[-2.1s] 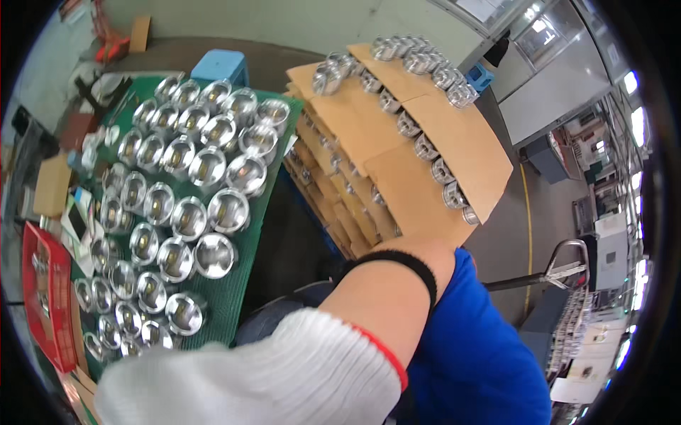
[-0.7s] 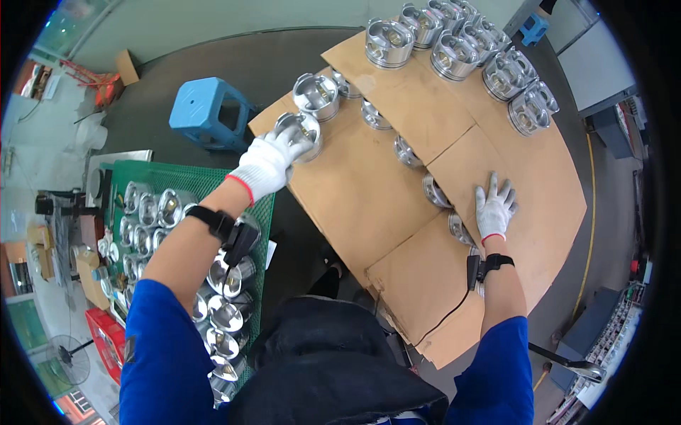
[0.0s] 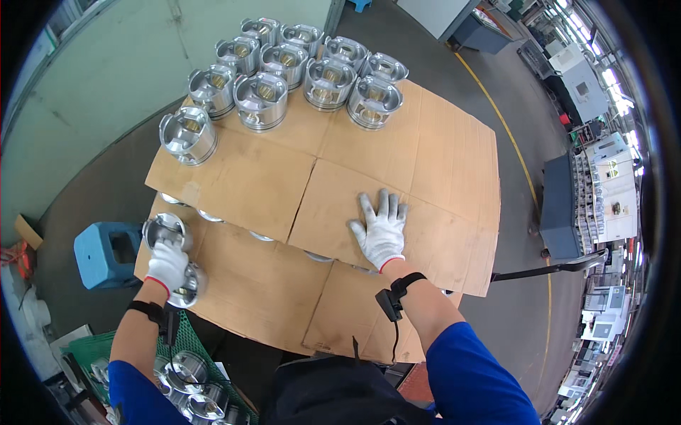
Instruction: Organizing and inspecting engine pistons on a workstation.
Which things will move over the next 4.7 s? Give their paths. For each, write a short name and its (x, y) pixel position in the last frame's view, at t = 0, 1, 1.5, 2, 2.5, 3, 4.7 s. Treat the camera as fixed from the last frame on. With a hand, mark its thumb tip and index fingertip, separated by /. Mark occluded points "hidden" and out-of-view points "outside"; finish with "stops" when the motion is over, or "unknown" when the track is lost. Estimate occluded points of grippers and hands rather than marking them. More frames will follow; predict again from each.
pair of silver pistons: (176, 260) outside outside outside hidden hidden hidden
bunch of three silver pistons: (219, 108) (219, 108) (219, 108) (219, 108) (219, 108) (219, 108) (238, 124)
left hand: (181, 268)/(175, 260) outside outside outside outside outside (238, 153)/(239, 122)
right hand: (354, 223)/(365, 194) outside unknown

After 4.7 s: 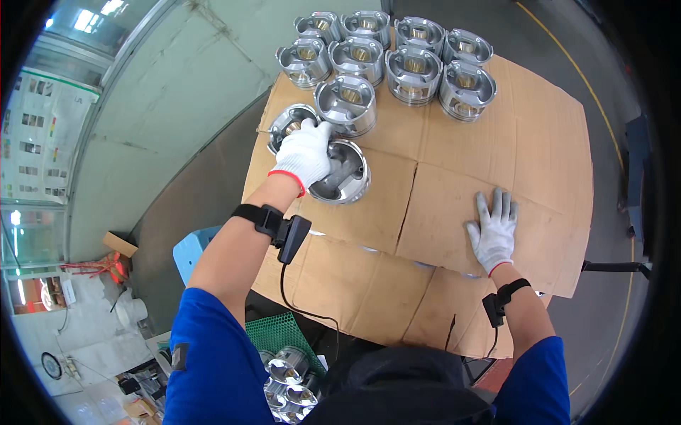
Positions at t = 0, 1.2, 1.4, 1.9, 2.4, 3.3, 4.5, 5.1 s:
bunch of three silver pistons: (328, 138) (329, 138) (330, 199) outside outside outside outside outside
left hand: (334, 165)/(327, 131) (326, 159)/(339, 118) (330, 213)/(347, 175) outside outside outside outside outside
right hand: (471, 226)/(482, 194) (471, 222)/(481, 192) (473, 215)/(483, 186) (468, 171)/(472, 143) (431, 190)/(427, 164) (488, 325)/(483, 310) (481, 360)/(480, 347) (501, 361)/(501, 348)

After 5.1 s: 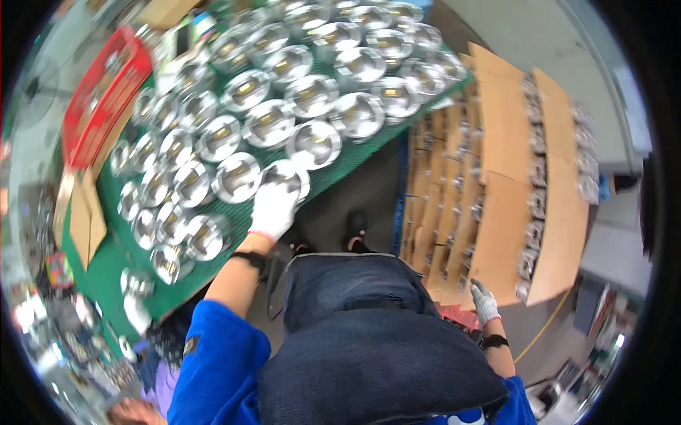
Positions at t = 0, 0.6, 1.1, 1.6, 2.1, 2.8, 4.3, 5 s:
pair of silver pistons: (586, 183) (586, 183) (586, 183) (586, 183) (589, 183) (578, 181) (239, 327) (156, 284)
left hand: (292, 202)/(295, 195) (345, 192)/(361, 164) (488, 162)/(502, 150) (588, 90)/(597, 95) (583, 173)/(588, 182) (576, 181)/(576, 186) (249, 329)/(245, 316) (162, 282)/(160, 274)
right hand: (474, 286)/(473, 281) (422, 302)/(423, 296) (512, 239)/(511, 235) (543, 206)/(547, 208) (542, 207)/(549, 208) (542, 206)/(550, 208) (524, 187)/(527, 185) (491, 253)/(492, 251)

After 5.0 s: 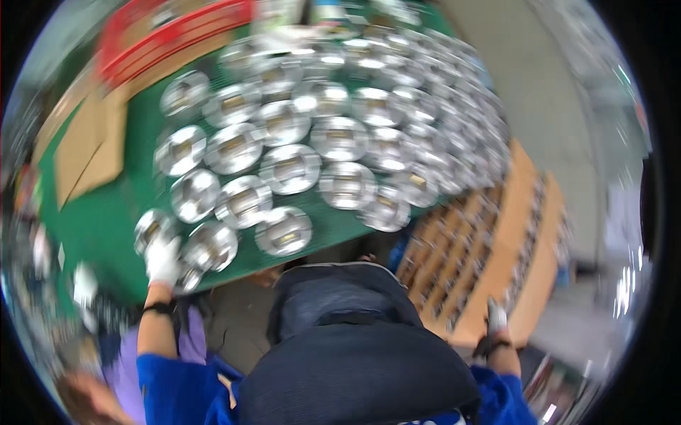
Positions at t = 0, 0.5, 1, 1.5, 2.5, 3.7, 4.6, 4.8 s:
pair of silver pistons: (560, 251) (560, 251) (560, 251) (560, 251) (556, 250) (435, 292) (204, 305) (139, 256)
left hand: (178, 252)/(179, 241) (236, 193)/(235, 165) (534, 235)/(541, 233) (539, 227)/(539, 229) (557, 249)/(555, 253) (442, 292)/(430, 282) (214, 312)/(219, 299) (147, 264)/(153, 250)
right hand: (489, 300)/(487, 300) (457, 312)/(454, 311) (521, 277)/(521, 275) (524, 277)/(527, 281) (524, 272)/(528, 277) (523, 265)/(529, 270) (463, 301)/(464, 296) (447, 317)/(445, 310)

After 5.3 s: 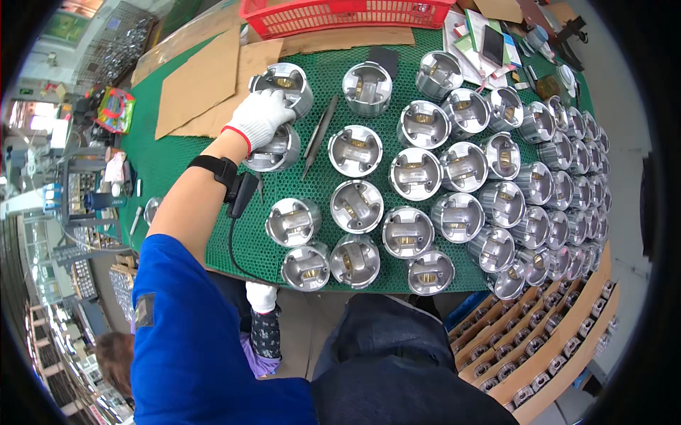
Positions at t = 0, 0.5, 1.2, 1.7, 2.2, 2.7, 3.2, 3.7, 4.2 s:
pair of silver pistons: (276, 118) (295, 114) hidden hidden hidden hidden hidden hidden hidden
left hand: (274, 125)/(287, 119) (290, 121)/(303, 114) (395, 327)/(435, 297) (567, 358)/(577, 354) (581, 338)/(583, 336) (597, 319)/(599, 321) (601, 339)/(602, 345) (601, 339)/(600, 345) (602, 330)/(599, 338)
right hand: (458, 400)/(467, 387) (470, 384)/(466, 385) (495, 358)/(489, 355) (519, 378)/(517, 373) (556, 372)/(555, 372) (563, 361)/(565, 366) stops

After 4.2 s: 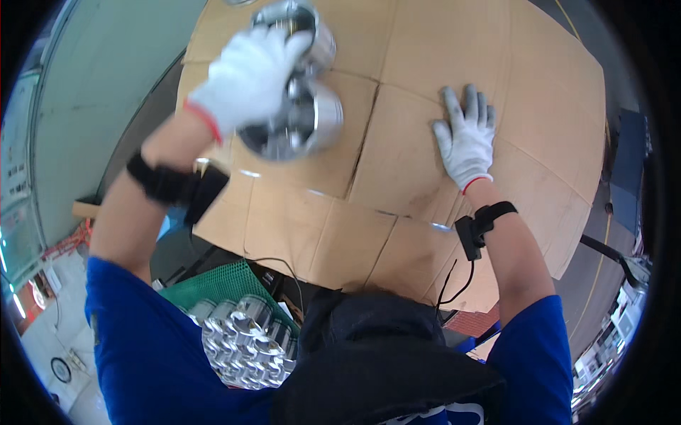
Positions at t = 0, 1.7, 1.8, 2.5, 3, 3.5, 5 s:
pair of silver pistons: (292, 82) (254, 223) stops
pair of silver pistons: hidden outside outside (247, 81) (342, 305) (398, 256) (397, 277)
large brown cardboard sheet: (388, 90) (388, 90) (388, 90) (388, 90) (388, 90) (399, 72) (311, 56)
left hand: (276, 75)/(300, 41) outside outside (227, 70)/(252, 37) (334, 307)/(349, 278) (413, 264)/(404, 231) (266, 376)/(268, 349)
right hand: (435, 124)/(444, 91) (427, 147)/(441, 112) (425, 146)/(438, 110) (428, 127)/(437, 96) (446, 176)/(442, 148) (518, 226)/(497, 221) (411, 130)/(451, 100)

